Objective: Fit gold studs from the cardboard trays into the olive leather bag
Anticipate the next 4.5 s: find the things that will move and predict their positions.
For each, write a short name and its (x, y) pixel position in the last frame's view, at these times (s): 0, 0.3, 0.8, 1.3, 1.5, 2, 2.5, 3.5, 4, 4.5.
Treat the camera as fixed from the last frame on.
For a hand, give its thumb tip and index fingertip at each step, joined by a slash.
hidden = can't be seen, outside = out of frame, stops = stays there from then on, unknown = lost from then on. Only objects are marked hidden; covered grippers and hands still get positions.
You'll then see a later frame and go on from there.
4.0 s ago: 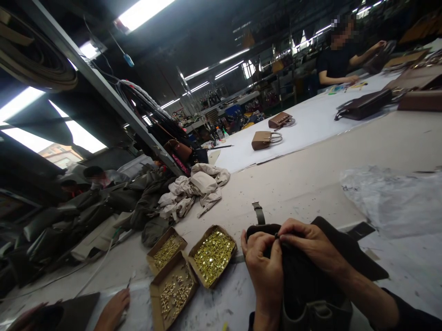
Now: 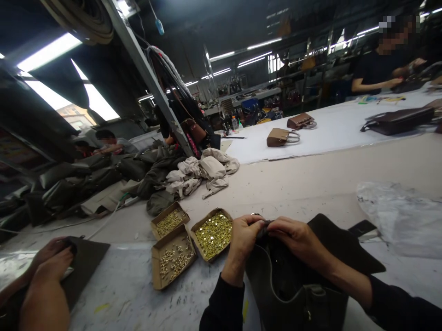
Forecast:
left hand: (265, 223)/(267, 222) (266, 225)/(270, 223) (269, 225)/(272, 223) (269, 225)/(272, 223) (269, 226)/(272, 223) (269, 226)/(272, 224) (269, 225)/(272, 223) (268, 228)/(271, 224) (262, 230)/(266, 222) (258, 225)/(258, 218)
right hand: (271, 232)/(268, 235) (276, 234)/(272, 236) (275, 234)/(275, 235) (274, 234)/(275, 235) (274, 233)/(275, 235) (274, 233)/(275, 234) (274, 231)/(275, 233) (273, 229)/(273, 226) (269, 221)/(267, 222) (263, 219)/(265, 219)

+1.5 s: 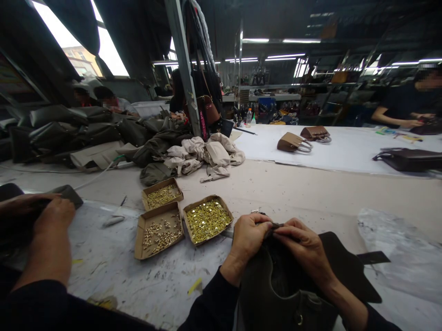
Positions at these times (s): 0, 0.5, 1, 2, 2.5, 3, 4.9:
left hand: (270, 225)/(273, 224) (270, 225)/(273, 225) (270, 225)/(273, 224) (269, 227)/(273, 225) (262, 228)/(268, 221) (258, 222)/(260, 215) unknown
right hand: (276, 234)/(275, 236) (276, 234)/(275, 235) (276, 232)/(275, 234) (274, 230)/(274, 226) (272, 221)/(269, 221) (267, 217)/(266, 218) (257, 222)/(255, 220)

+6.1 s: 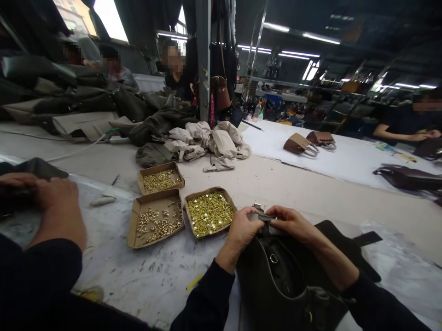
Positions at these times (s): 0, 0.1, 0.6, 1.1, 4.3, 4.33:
olive leather bag: (294, 280) (293, 281) (287, 280) (287, 279) (250, 236) (250, 236)
right hand: (266, 222)/(267, 219) (266, 222)/(269, 221) (269, 223)/(272, 226) (270, 224)/(271, 226) (166, 213)/(163, 214) (169, 208)/(168, 208)

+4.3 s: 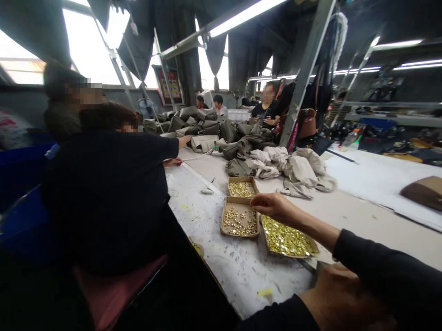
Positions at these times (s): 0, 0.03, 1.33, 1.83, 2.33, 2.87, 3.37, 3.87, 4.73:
olive leather bag: (337, 278) (337, 277) outside outside outside outside outside outside outside
small gold stud: (251, 204) (257, 202) (406, 295) (405, 300) (417, 303) hidden hidden hidden hidden
right hand: (256, 210)/(252, 211) (261, 207)/(258, 208) (413, 293)/(399, 296) (411, 304)/(406, 308) (429, 305)/(409, 306) (401, 304)/(419, 321) (426, 310)/(409, 309) (407, 301)/(405, 308) outside

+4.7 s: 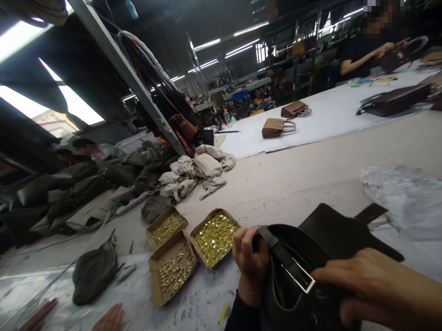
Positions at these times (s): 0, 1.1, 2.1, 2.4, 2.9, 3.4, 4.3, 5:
olive leather bag: (307, 274) (325, 287) (296, 284) (297, 288) (309, 280) (316, 278) (313, 282) (309, 283)
left hand: (257, 235)/(256, 230) (301, 285)/(307, 293) (288, 237)/(288, 239) (282, 250)/(297, 243) (301, 238)/(289, 223) (280, 237)/(293, 231) (297, 238)/(287, 240) (289, 235)/(292, 235)
right hand: (341, 302)/(321, 300) (331, 223)/(322, 223) (302, 216)/(298, 221) (308, 212)/(305, 216) (303, 218)/(296, 220) (303, 221)/(297, 228) (296, 234)/(299, 240) (297, 224)/(293, 219)

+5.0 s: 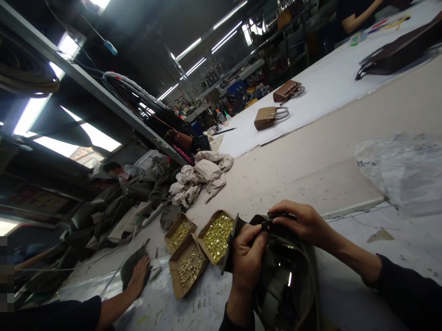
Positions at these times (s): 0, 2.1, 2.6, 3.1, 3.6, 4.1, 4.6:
olive leather bag: (282, 274) hidden (286, 279) (285, 278) (289, 265) (290, 267) (292, 268)
small gold stud: hidden (215, 227) (256, 195) (270, 229) (279, 227) (282, 228) (283, 229)
right hand: (274, 221)/(270, 216) (215, 230)/(220, 228) (258, 193)/(262, 187) (279, 230)/(277, 228) (285, 229)/(284, 227) (289, 234)/(288, 231) (289, 235)/(291, 236)

